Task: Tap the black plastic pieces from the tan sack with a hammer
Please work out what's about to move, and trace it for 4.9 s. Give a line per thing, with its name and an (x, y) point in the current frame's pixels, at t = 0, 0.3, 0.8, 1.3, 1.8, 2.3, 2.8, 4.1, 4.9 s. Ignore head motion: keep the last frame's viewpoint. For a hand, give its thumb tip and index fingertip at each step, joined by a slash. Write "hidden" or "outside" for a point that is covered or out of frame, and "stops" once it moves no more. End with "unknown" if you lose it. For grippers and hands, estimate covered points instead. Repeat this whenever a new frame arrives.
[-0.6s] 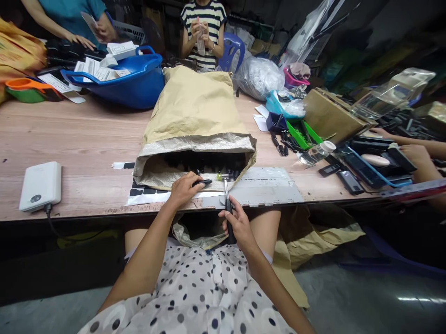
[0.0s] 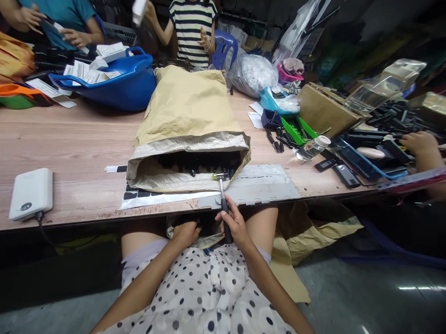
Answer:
black plastic piece: hidden hidden (191, 173) (199, 182) (200, 183) (201, 182) (200, 181) (203, 228) hidden
left hand: (199, 229)/(200, 225) (198, 230)/(202, 226) (196, 173)/(192, 176) (194, 186)/(194, 184) (200, 185)/(201, 182) (201, 185)/(202, 181) (201, 186)/(202, 181) (200, 230)/(203, 228) (186, 166)/(181, 167)

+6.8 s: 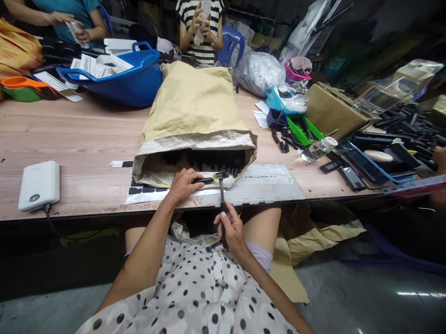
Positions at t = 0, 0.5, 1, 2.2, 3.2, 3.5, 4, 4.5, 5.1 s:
small hammer with black grip and yellow tip: (223, 204) (226, 212) (225, 211) (224, 216) (221, 209) (220, 206) (222, 205) (222, 203) (224, 208)
black plastic piece: (203, 180) (202, 180) (210, 225) hidden hidden hidden hidden hidden hidden
left hand: (202, 183)/(205, 179) (201, 181)/(202, 180) (207, 225)/(209, 225) (223, 171)/(221, 171) (202, 184)/(203, 179) (203, 184)/(205, 180) (204, 185)/(206, 180) (202, 186)/(205, 181) (204, 188)/(203, 185)
right hand: (220, 212)/(219, 200) (220, 210)/(224, 211) (218, 211)/(217, 219) (219, 220)/(220, 230) unknown

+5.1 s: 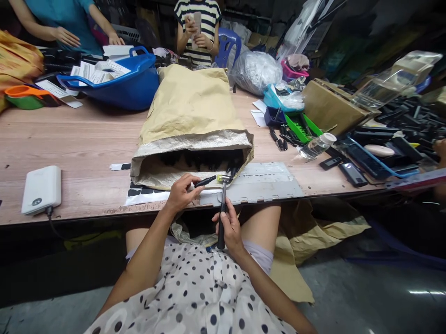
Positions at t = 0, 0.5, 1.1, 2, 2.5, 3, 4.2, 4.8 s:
black plastic piece: (205, 182) (193, 226) hidden hidden hidden hidden hidden hidden
left hand: (202, 188)/(201, 185) (196, 227)/(195, 230) (200, 166)/(195, 169) (199, 183)/(201, 180) (201, 183)/(202, 180) (200, 184)/(202, 180) (205, 225)/(208, 226) (231, 173)/(231, 170)

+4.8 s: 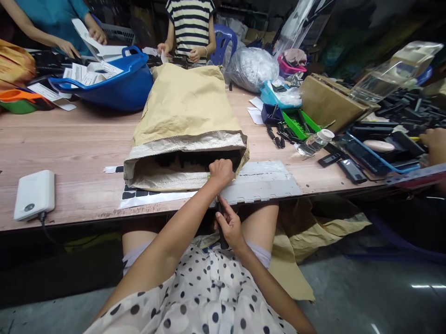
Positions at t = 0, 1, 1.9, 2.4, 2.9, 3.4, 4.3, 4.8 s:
small hammer with black grip and yellow tip: (221, 209) (221, 206) (211, 205) (221, 208) stops
black plastic piece: hidden (200, 182) (195, 182) (200, 181) (193, 223) hidden hidden hidden
left hand: (228, 173)/(228, 170) (199, 185)/(201, 181) (201, 185)/(202, 182) (199, 183)/(200, 182) (201, 226)/(193, 231) (205, 234)/(203, 236) (201, 180)/(202, 178) (201, 186)/(201, 183)

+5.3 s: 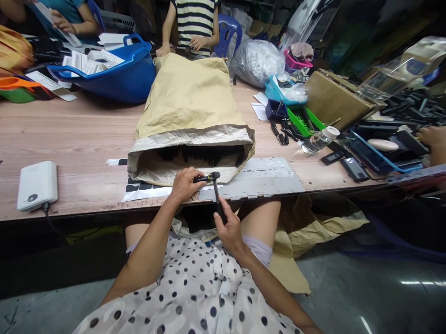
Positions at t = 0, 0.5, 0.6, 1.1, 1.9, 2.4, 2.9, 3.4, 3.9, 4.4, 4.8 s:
small hammer with black grip and yellow tip: (217, 200) (215, 199) (220, 199) (223, 204) (222, 205) (222, 204) (229, 200) (227, 192) (227, 194) (227, 179) (225, 174)
large tan sack: (192, 117) (192, 117) (192, 117) (192, 117) (192, 117) (192, 117) (191, 116) (192, 116) (192, 116) (193, 108) (191, 104)
black plastic piece: (201, 179) (201, 178) (202, 178) (204, 180) (198, 217) hidden hidden hidden hidden hidden hidden
left hand: (204, 181)/(204, 178) (205, 181)/(205, 178) (204, 181)/(205, 178) (204, 182)/(204, 178) (198, 216)/(196, 220) (208, 188)/(209, 192) (200, 135)/(200, 114) (188, 142)/(188, 133) (182, 146)/(162, 136) (181, 137)/(165, 127) (180, 135)/(165, 124)
right hand: (215, 214)/(217, 195) (212, 213)/(214, 195) (215, 211)/(219, 193) (217, 207)/(224, 188) (218, 208)/(222, 188) (218, 208)/(222, 188) (226, 199)/(228, 188) (231, 181)/(230, 174) (222, 159)/(232, 146) (221, 146)/(230, 136) (221, 143)/(228, 134)

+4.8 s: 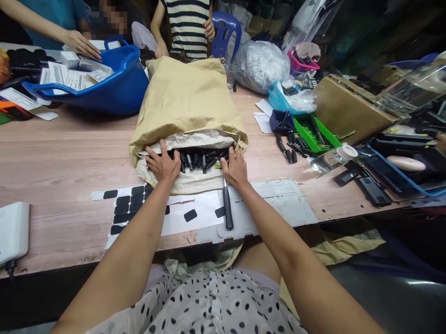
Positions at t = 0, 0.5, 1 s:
right hand: (221, 159)/(229, 147) (223, 158)/(229, 147) (223, 194)/(230, 183)

